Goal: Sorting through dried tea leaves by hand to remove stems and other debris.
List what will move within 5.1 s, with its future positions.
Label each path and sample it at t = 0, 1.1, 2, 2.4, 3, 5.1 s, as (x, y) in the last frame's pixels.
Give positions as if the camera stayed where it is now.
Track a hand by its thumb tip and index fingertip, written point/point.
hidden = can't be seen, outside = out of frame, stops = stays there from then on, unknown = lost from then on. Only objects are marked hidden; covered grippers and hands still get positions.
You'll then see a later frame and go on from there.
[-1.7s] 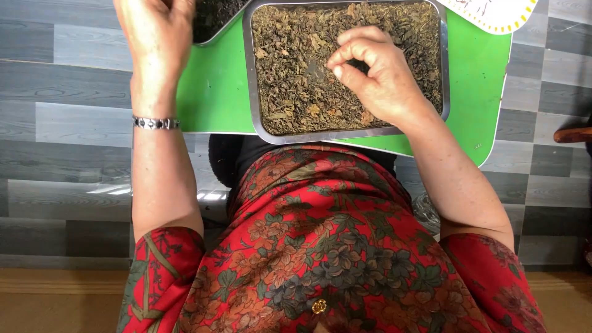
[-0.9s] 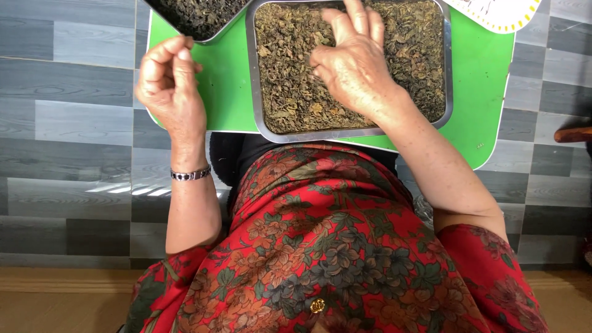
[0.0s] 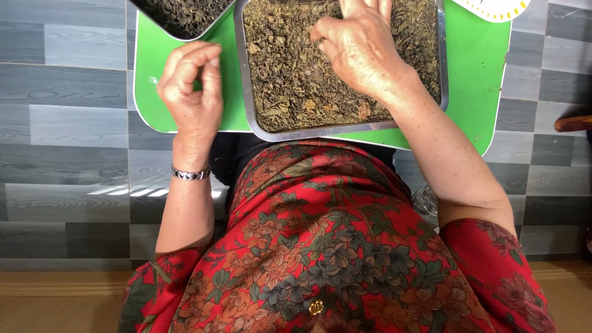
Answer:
left hand: (212, 54)/(218, 50) (296, 48)/(293, 45) (286, 26)/(282, 26) (249, 17)/(255, 14) outside (238, 34)/(252, 35)
right hand: (321, 45)/(317, 42) (321, 54)/(321, 55) (319, 50)/(319, 52) (302, 56)/(302, 44) (310, 37)/(307, 47) unknown

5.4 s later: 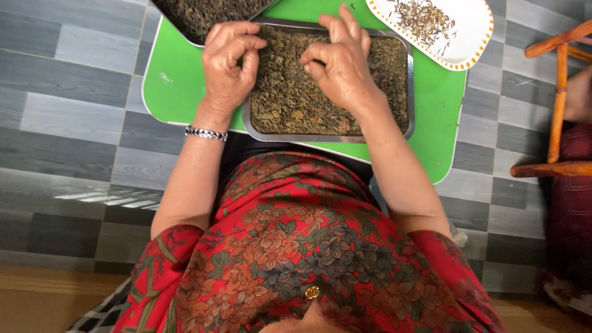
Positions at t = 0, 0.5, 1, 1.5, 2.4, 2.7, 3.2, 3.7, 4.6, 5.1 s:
left hand: (250, 45)/(262, 47) (247, 46)/(261, 49) (249, 47)/(261, 49) (297, 72)/(293, 70) (288, 44)/(281, 50) (245, 38)/(259, 42) (240, 19)/(244, 22) (232, 27)/(237, 30) (222, 26)/(228, 30) unknown
right hand: (306, 67)/(305, 70) (295, 79)/(300, 79) (308, 61)/(311, 66) (314, 60)/(313, 58) (337, 82)/(342, 79) (320, 131)/(328, 125) (307, 139)/(316, 143) (308, 141)/(315, 146) (321, 129)/(331, 130) (309, 93)/(308, 92)

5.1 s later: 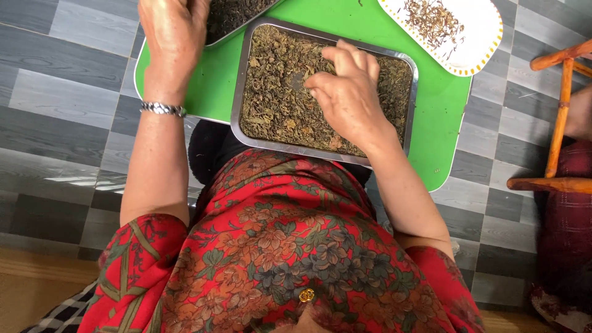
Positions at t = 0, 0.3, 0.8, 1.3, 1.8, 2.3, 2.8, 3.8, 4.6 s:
small dried tea leaf with stem: hidden hidden hidden hidden (296, 81) (298, 94) (296, 91) hidden hidden
right hand: (309, 93)/(308, 92) (297, 83)/(299, 93) (293, 77)/(301, 81) (295, 70)/(297, 76) (297, 96)/(300, 98) (300, 101)/(299, 104) (298, 99)/(295, 98) (299, 78)/(297, 78) (302, 92)/(298, 79)

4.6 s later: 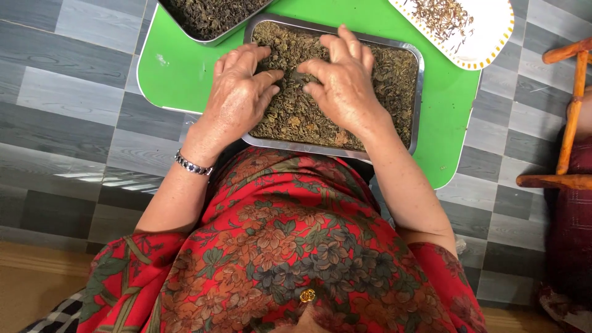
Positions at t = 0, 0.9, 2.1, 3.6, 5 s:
left hand: (276, 89)/(281, 74) (258, 77)/(274, 56) (263, 87)/(288, 75) (296, 89)/(290, 74) (295, 80)/(296, 80)
right hand: (308, 89)/(304, 76) (319, 84)/(306, 88) (308, 79)/(307, 85) (305, 78)/(307, 72) (308, 76)/(306, 77)

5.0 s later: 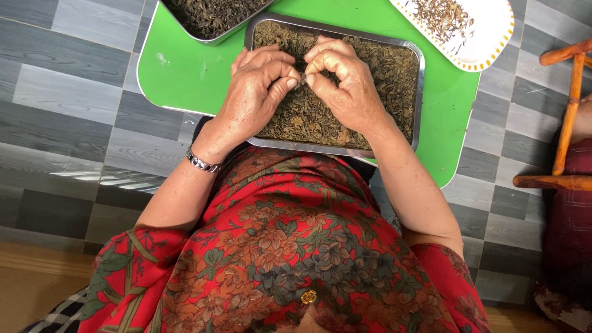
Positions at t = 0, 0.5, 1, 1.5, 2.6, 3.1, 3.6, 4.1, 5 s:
left hand: (296, 81)/(297, 80) (302, 86)/(297, 85) (303, 89)/(298, 85) (302, 98)/(294, 82) (252, 15)/(253, 7) (272, 51)/(273, 42) (308, 67)/(303, 70) (301, 66)/(299, 69) (294, 56)/(288, 58)
right hand: (310, 77)/(308, 78) (309, 77)/(308, 78) (310, 82)/(308, 82) (312, 81)/(308, 83) (297, 82)/(291, 81) (324, 79)/(307, 78) (326, 67)/(319, 80) (332, 70)/(322, 75) (333, 74)/(327, 72)

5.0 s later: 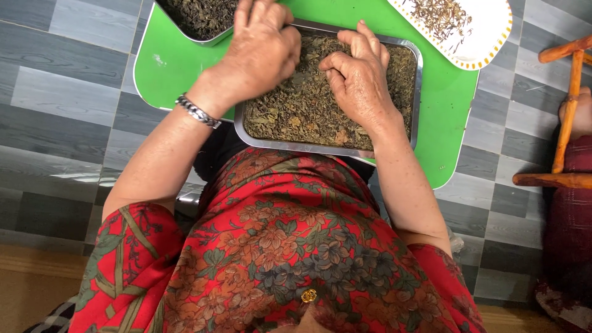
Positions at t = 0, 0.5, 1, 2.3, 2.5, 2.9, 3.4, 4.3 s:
left hand: (291, 55)/(286, 57) (251, 4)/(247, 16) outside unknown
right hand: (331, 73)/(325, 71) (301, 79)/(279, 68) (301, 76)/(292, 54) (322, 65)/(310, 73) (314, 67)/(294, 59) (318, 65)/(309, 70) (306, 62)/(308, 67) (309, 54)/(309, 53)

